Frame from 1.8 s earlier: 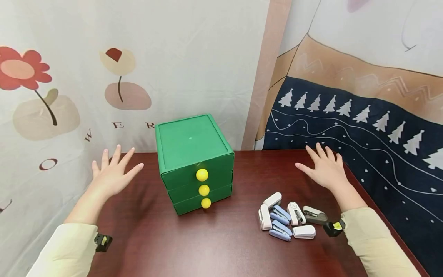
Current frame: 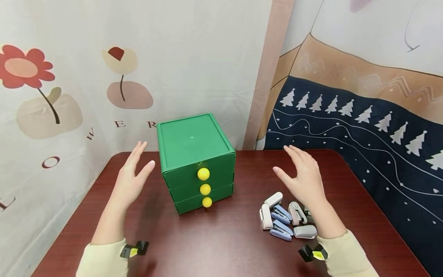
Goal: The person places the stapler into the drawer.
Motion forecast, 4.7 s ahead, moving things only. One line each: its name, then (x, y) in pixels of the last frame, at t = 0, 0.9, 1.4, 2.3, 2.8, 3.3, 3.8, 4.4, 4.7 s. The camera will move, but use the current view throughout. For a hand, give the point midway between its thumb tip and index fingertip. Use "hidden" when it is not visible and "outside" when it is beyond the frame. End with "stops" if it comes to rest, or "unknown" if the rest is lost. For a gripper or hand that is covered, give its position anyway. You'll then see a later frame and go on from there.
green drawer with yellow knob: (200, 171) (200, 171) (200, 171) (199, 172) (201, 173) (204, 180) (207, 186) (210, 191) (210, 191)
left hand: (144, 152) (150, 160) (153, 160) stops
right hand: (274, 158) (231, 172) (211, 177) (195, 176) (196, 180) (202, 191) (207, 205) (212, 214) (212, 215)

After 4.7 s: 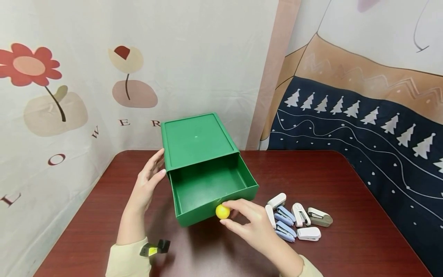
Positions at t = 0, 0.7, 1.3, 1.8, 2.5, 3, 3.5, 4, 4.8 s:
white mini stapler: (278, 200) (278, 200) (278, 200) (278, 200) (278, 201) (280, 197) (280, 186) (277, 168) (239, 168)
right hand: (216, 215) (244, 207) (273, 195) (274, 197) (273, 200) (275, 196) (277, 185) (275, 167) (237, 167)

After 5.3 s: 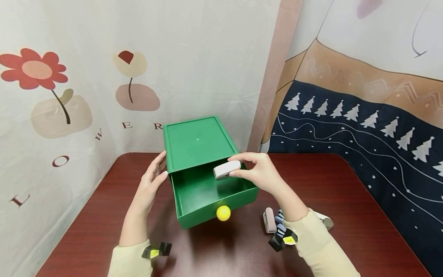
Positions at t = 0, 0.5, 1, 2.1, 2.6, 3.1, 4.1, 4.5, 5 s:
pale pink mini stapler: (269, 220) (269, 220) (269, 220) (269, 220) (269, 220) (269, 220) (269, 221) (270, 220) (272, 211)
right hand: (224, 168) (221, 168) (221, 170) (258, 183) (262, 202) (263, 217) (261, 219) (261, 219) (263, 209)

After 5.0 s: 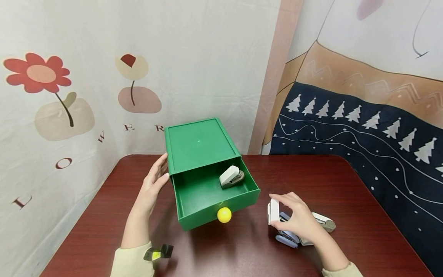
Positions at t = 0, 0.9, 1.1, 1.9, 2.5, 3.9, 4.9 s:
pale pink mini stapler: (273, 212) (272, 179) (269, 175) (246, 176) (241, 175) (242, 184) (242, 184)
right hand: (264, 210) (264, 178) (261, 173) (238, 173) (233, 173) (255, 181) (289, 207)

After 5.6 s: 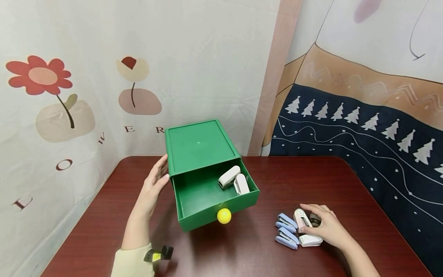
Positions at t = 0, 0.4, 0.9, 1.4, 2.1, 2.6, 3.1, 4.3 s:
white mini stapler: (302, 220) (303, 220) (303, 221) (303, 218) (301, 210) (295, 204) (285, 192) (229, 179)
right hand: (294, 218) (294, 221) (292, 222) (292, 218) (290, 208) (284, 202) (273, 190) (218, 179)

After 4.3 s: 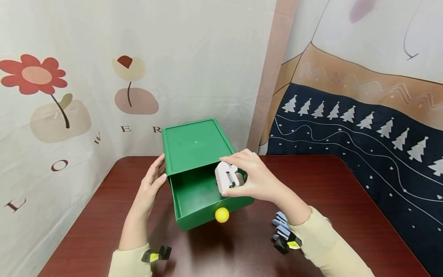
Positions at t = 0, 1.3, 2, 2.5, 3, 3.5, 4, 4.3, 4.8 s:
green drawer with yellow knob: (213, 194) (213, 194) (213, 194) (213, 194) (213, 195) (210, 191) (205, 181) (204, 177) (203, 175)
white mini stapler: (227, 178) (214, 190) (209, 193) (209, 193) (209, 193) (209, 193) (209, 193) hidden hidden
right hand: (216, 178) (205, 190) (210, 191) (213, 215) (214, 222) (210, 212) (201, 190) (199, 182) (204, 180)

